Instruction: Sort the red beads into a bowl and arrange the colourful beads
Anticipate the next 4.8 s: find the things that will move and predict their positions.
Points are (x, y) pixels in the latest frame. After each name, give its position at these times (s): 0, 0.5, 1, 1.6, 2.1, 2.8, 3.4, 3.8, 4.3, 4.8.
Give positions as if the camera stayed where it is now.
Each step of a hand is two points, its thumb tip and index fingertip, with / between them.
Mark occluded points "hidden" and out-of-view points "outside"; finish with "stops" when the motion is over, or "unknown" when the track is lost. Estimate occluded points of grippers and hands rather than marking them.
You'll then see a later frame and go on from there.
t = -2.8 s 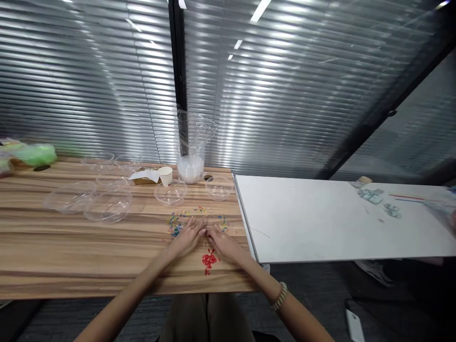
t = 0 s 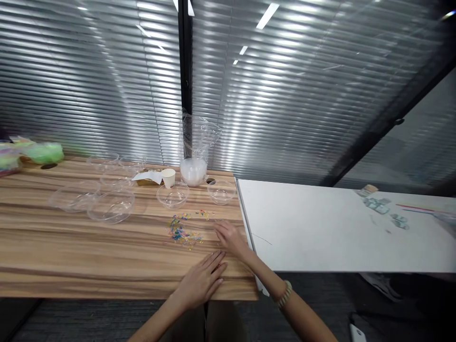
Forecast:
clear plastic bowl: (222, 193) (222, 193) (222, 193) (222, 193) (222, 193) (222, 193) (222, 193) (222, 193) (231, 229) outside
left hand: (221, 282)/(228, 266) (221, 283)/(228, 266) (220, 282)/(228, 265) (216, 268)/(221, 260) (203, 207)/(206, 211) unknown
right hand: (216, 231)/(210, 228) (197, 211)/(199, 205) (197, 212)/(200, 206) (227, 261)/(224, 264) (221, 264)/(217, 267) (222, 261)/(217, 263) (229, 241)/(223, 240) (230, 205)/(228, 197) (246, 248)/(244, 244) outside

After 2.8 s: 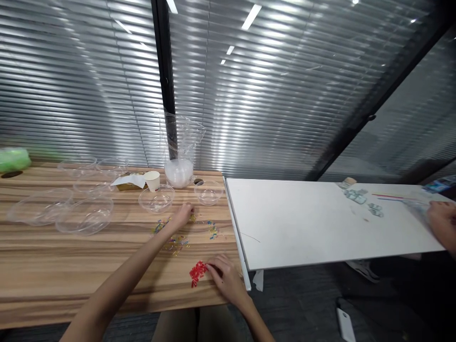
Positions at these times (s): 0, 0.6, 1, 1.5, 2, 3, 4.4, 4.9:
pile of red beads: (198, 273) (198, 273) (198, 273) (198, 273) hidden hidden outside outside
clear plastic bowl: (209, 194) (209, 194) (209, 194) (216, 231) outside (207, 337) outside outside
right hand: (209, 266)/(204, 268) (215, 244)/(211, 243) (218, 206)/(215, 198) (232, 250)/(230, 246) outside (233, 333)/(222, 323) unknown

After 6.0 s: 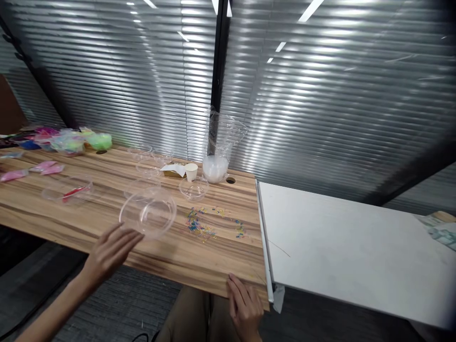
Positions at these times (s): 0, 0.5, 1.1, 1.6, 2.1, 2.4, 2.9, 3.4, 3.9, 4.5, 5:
mixed colourful beads: (195, 225) (195, 225) (198, 225) (206, 226) (220, 235) (221, 233) (218, 236) (213, 235) stops
left hand: (128, 241)/(141, 236) (144, 238)/(156, 231) (196, 240)/(197, 221) (211, 240)/(210, 221) (224, 253)/(225, 233) (227, 253)/(228, 234) (218, 241)/(218, 225) (207, 258)/(208, 237) (207, 258)/(210, 240) (203, 256)/(206, 237) (204, 259)/(209, 241)
right hand: (235, 288)/(226, 278) (235, 287)/(228, 278) (234, 287)/(227, 278) (235, 289)/(227, 281) (218, 267)/(223, 246) (218, 268)/(224, 244) (220, 261)/(222, 242) (217, 264)/(212, 248) (211, 264)/(208, 245) (209, 259)/(207, 244) (208, 261)/(205, 245)

